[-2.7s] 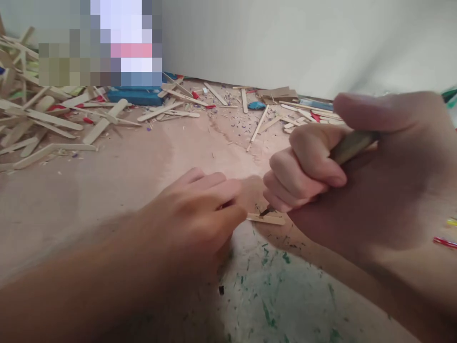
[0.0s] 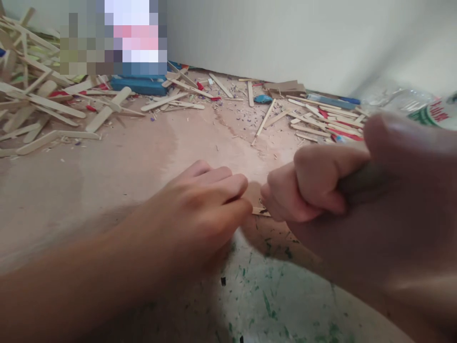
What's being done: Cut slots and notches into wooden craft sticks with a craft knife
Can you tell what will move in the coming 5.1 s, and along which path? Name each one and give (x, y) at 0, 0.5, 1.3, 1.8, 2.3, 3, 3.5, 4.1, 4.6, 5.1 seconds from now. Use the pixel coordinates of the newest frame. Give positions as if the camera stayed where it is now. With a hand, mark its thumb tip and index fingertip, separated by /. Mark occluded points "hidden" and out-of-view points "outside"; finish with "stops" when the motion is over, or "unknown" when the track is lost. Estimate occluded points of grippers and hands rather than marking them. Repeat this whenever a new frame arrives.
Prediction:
craft knife with wooden handle: hidden hidden (361, 189) (381, 185) (382, 177) hidden hidden (347, 195) (378, 215) (337, 207)
left hand: (229, 202)/(236, 228) (228, 204)/(232, 229) (226, 203)/(227, 224) (227, 199)/(227, 229) (224, 203)/(227, 230) (227, 199)/(224, 234) (230, 198)/(228, 231) (222, 207)/(230, 224) (229, 209)/(224, 226) (225, 210)/(230, 221)

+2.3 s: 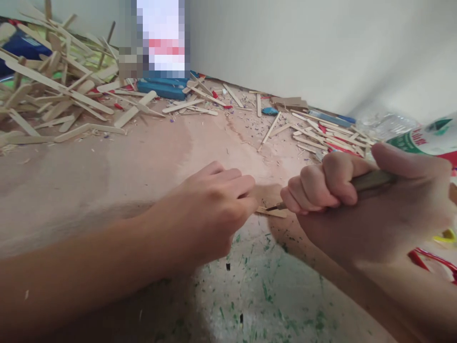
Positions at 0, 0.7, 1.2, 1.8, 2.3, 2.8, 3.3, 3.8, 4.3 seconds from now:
craft knife with wooden handle: (358, 183) hidden hidden (334, 193) (356, 210) (328, 205) (327, 211) (327, 201) (301, 214)
notched wooden craft stick: (265, 211) (264, 210) (264, 210) (264, 211) (265, 209) (255, 210) (266, 228) (263, 224) (266, 223)
left hand: (231, 201)/(232, 224) (235, 196)/(230, 228) (238, 196)/(234, 225) (229, 204)/(235, 220) (234, 207)/(229, 221) (230, 208)/(234, 218) (254, 250)/(256, 253) (273, 250)/(265, 203) (276, 250)/(263, 202)

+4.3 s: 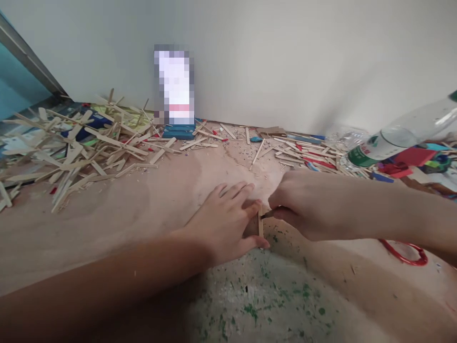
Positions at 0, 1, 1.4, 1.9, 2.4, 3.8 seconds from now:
craft knife with wooden handle: (278, 210) (297, 217) (289, 212) (296, 213) (295, 213) (300, 235)
right hand: (278, 212)/(289, 227) (282, 219)/(278, 231) (275, 214)/(294, 228) (284, 216)/(271, 216) (283, 213)/(271, 219) (288, 229)/(277, 230)

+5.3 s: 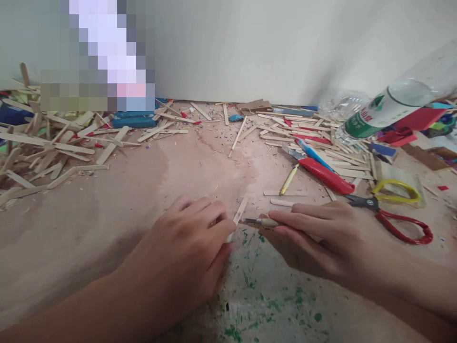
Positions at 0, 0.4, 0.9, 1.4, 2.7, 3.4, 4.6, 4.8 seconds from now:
craft knife with wooden handle: (289, 227) (287, 223) (284, 220) (270, 215) (265, 223) (269, 222) (272, 222) (272, 220)
left hand: (223, 234)/(229, 244) (207, 214)/(223, 229) (243, 236)/(235, 209) (199, 221)/(219, 230) (199, 228)/(222, 223) (204, 231)/(225, 221) (204, 232)/(226, 225) (199, 230)/(229, 224)
right hand: (279, 224)/(264, 224) (285, 221)/(269, 219) (275, 222)/(258, 217) (265, 213)/(249, 212) (263, 229)/(247, 220) (260, 226)/(248, 217) (255, 224)/(249, 230) (259, 225)/(243, 222)

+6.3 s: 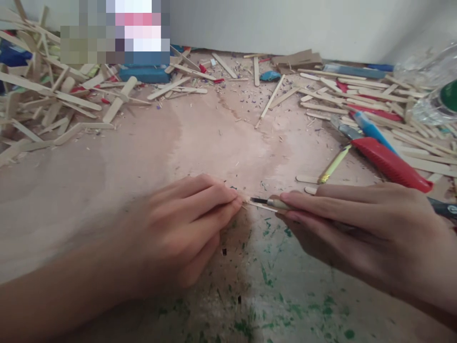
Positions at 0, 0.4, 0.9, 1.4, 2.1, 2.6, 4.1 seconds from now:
left hand: (216, 215)/(250, 210) (217, 220)/(245, 213) (220, 219)/(246, 210) (216, 217)/(244, 209) (249, 224)/(253, 179) (250, 221)/(256, 176) (255, 234)/(256, 179)
right hand: (292, 212)/(274, 208) (281, 214)/(270, 221) (291, 215)/(274, 209) (284, 213)/(271, 202) (287, 211)/(269, 206) stops

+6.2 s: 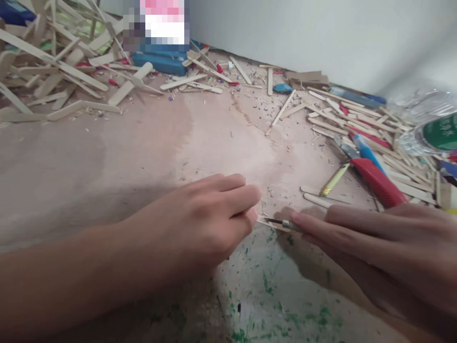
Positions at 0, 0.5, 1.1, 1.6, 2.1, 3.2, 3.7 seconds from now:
craft knife with wooden handle: (321, 236) (330, 233) (325, 229) (317, 233) (326, 232) stops
notched wooden craft stick: (267, 223) (268, 222) (267, 222) (265, 221) (264, 221) (259, 216) (259, 216)
left hand: (243, 208)/(242, 230) (231, 205)/(238, 235) (232, 205)/(233, 239) (232, 203)/(231, 240) (236, 208)/(235, 237) (229, 213)/(215, 253) (230, 213)/(218, 250)
right hand: (328, 239)/(281, 227) (315, 228)/(275, 221) (305, 226)/(274, 222) (314, 235)/(273, 209) (298, 231)/(270, 220) (295, 234)/(272, 215) (294, 232)/(271, 219)

